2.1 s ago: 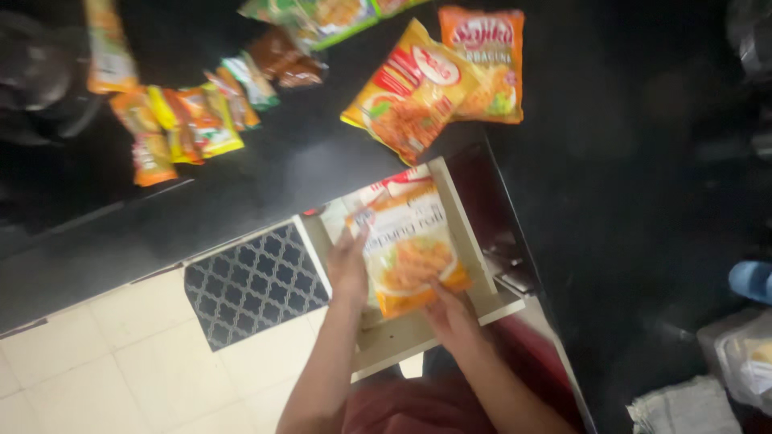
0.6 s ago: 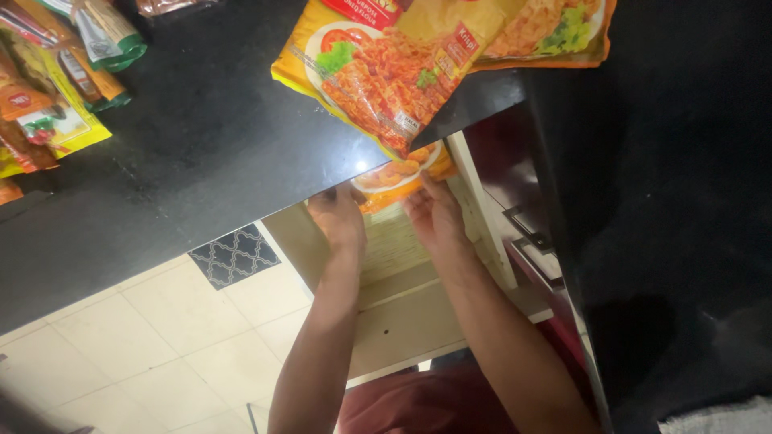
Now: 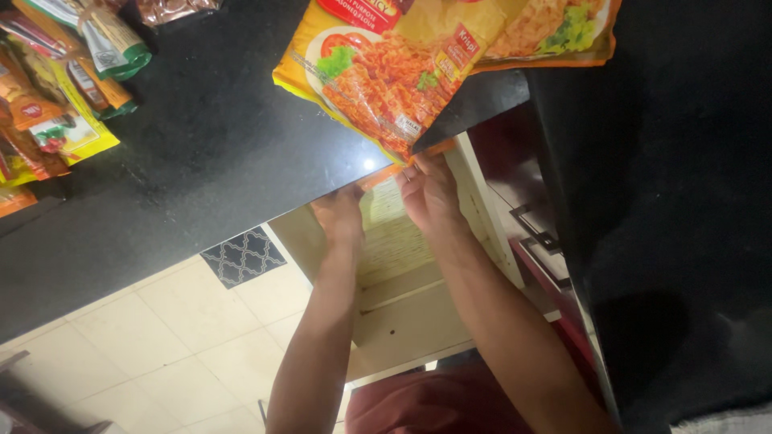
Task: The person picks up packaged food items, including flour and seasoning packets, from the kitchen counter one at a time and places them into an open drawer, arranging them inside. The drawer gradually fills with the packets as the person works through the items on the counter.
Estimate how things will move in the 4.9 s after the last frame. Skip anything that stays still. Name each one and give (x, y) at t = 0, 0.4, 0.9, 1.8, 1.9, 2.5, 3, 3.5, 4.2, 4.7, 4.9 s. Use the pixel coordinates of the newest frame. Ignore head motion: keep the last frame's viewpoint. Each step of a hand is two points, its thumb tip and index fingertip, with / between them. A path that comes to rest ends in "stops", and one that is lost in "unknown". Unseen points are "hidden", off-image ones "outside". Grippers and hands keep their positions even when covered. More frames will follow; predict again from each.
orange and white Kobe tepung roti breadcrumb packet: (392, 170) (392, 183) (393, 198) (351, 264) (348, 269) (365, 257) (402, 204) (411, 228) (396, 177) (391, 175) (388, 176)
left hand: (351, 162)/(332, 151) (346, 142)/(318, 130) (358, 179)/(381, 167) (335, 301)/(329, 280) (331, 306)/(325, 285) (332, 288)/(328, 269) (350, 240)/(356, 213) (352, 224)/(355, 214) (312, 131)/(314, 125) (332, 144)/(324, 135) (331, 148)/(323, 137)
right hand: (405, 108)/(413, 93) (405, 105)/(411, 77) (406, 202)/(410, 170) (381, 280)/(372, 253) (378, 277)/(368, 250) (433, 271)/(416, 231) (460, 245)/(442, 203) (449, 258)/(435, 229) (406, 171)/(395, 139) (396, 134)/(392, 112) (408, 140)/(408, 114)

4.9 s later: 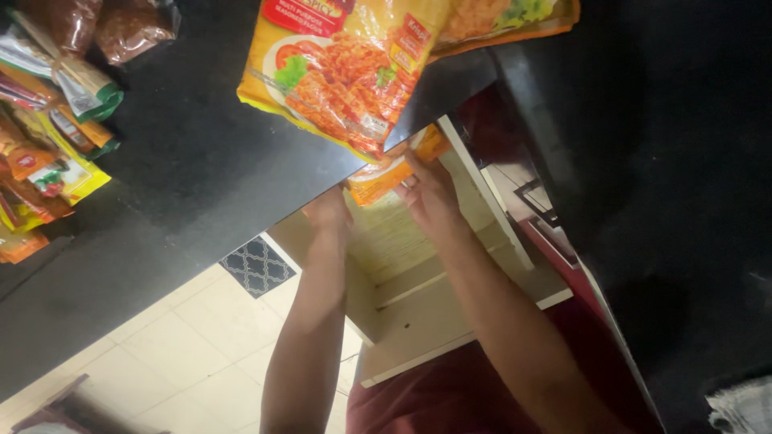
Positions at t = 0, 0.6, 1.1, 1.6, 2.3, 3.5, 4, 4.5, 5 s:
orange and white Kobe tepung roti breadcrumb packet: (388, 171) (383, 159) (384, 156) (388, 149) (393, 126) (452, 203) (415, 207) (404, 265) (421, 229)
left hand: (329, 152)/(319, 141) (325, 153)/(331, 152) (326, 149)/(325, 141) (345, 150)/(349, 164) (386, 217)/(388, 202) (416, 212)/(429, 197) (379, 238)/(385, 223) (410, 276)/(401, 254) (423, 270)/(405, 243)
right hand: (401, 133)/(398, 106) (388, 113)/(390, 94) (393, 110)/(399, 89) (424, 94)/(419, 84) (408, 144)/(410, 132) (533, 188)/(546, 141) (462, 154)/(447, 133) (408, 293)/(396, 280) (436, 222)/(440, 214)

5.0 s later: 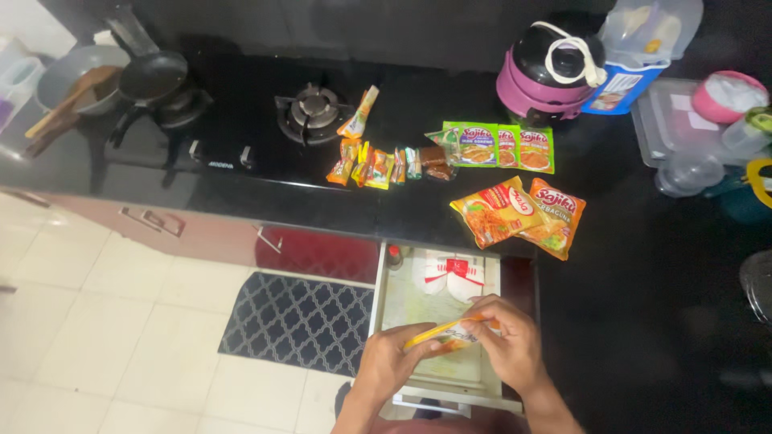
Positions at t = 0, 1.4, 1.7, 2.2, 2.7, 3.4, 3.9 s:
orange and white Kobe tepung roti breadcrumb packet: (444, 335) (370, 332) (374, 335) (424, 342) (439, 344) (460, 356) (458, 353)
left hand: (441, 341)/(437, 326) (361, 346)/(364, 305) (364, 347)/(363, 324) (398, 354)/(398, 331) (445, 358)/(438, 332) (448, 366)/(436, 346) (407, 342)/(414, 328)
right hand: (463, 324)/(468, 321) (390, 339)/(391, 327) (377, 344)/(387, 316) (442, 346)/(451, 327) (442, 352)/(444, 329) (478, 360)/(478, 346) (490, 342)/(481, 336)

